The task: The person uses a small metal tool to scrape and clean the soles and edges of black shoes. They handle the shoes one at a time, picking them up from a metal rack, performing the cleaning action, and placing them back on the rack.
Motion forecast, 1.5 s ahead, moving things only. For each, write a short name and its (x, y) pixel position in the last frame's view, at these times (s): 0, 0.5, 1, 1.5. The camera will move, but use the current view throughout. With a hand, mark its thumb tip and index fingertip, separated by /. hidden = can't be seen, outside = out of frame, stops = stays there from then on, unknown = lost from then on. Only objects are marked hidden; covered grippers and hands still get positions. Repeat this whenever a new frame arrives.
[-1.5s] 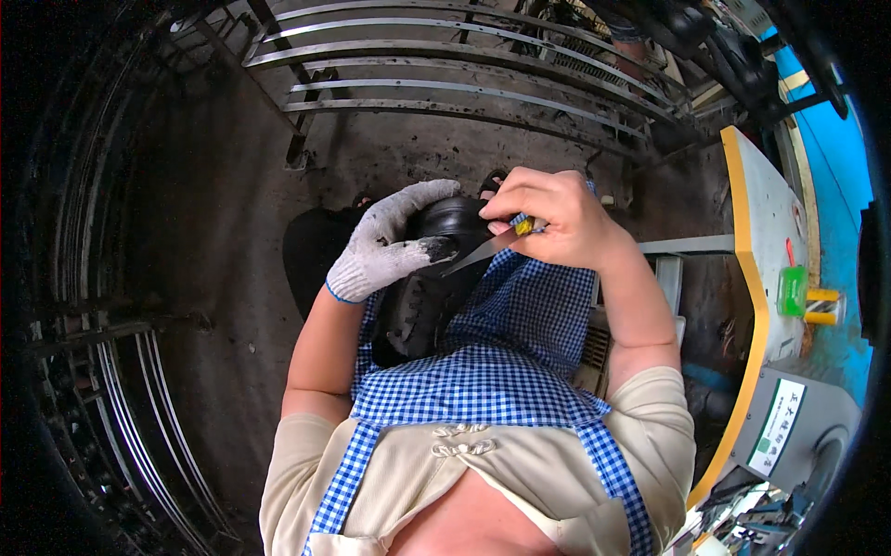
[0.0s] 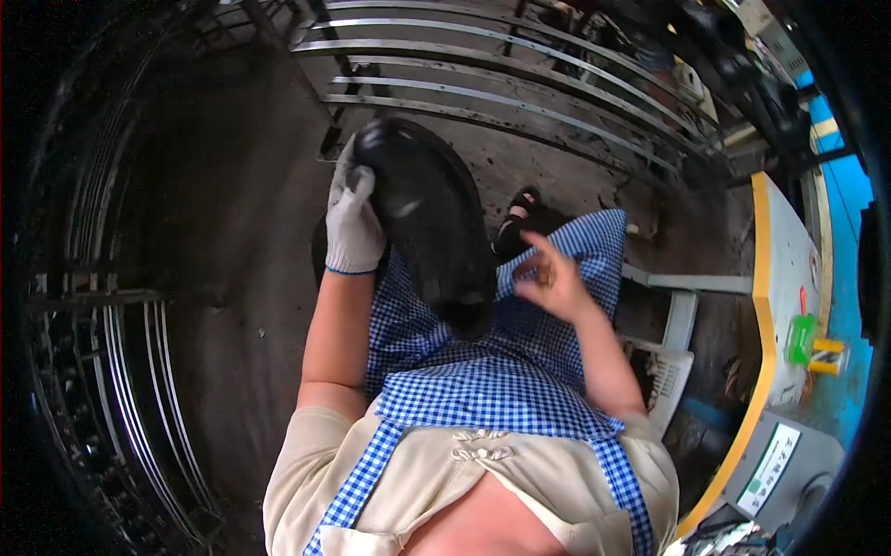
black lace-up shoe: (429, 222) (474, 213) (484, 221) (504, 235)
left hand: (373, 167)/(375, 135) (373, 168)/(366, 143) (400, 203)/(381, 141) (415, 219)/(396, 149)
right hand: (515, 292)/(521, 238) (544, 282)/(548, 241) (558, 292)/(574, 237) (596, 289)/(598, 252)

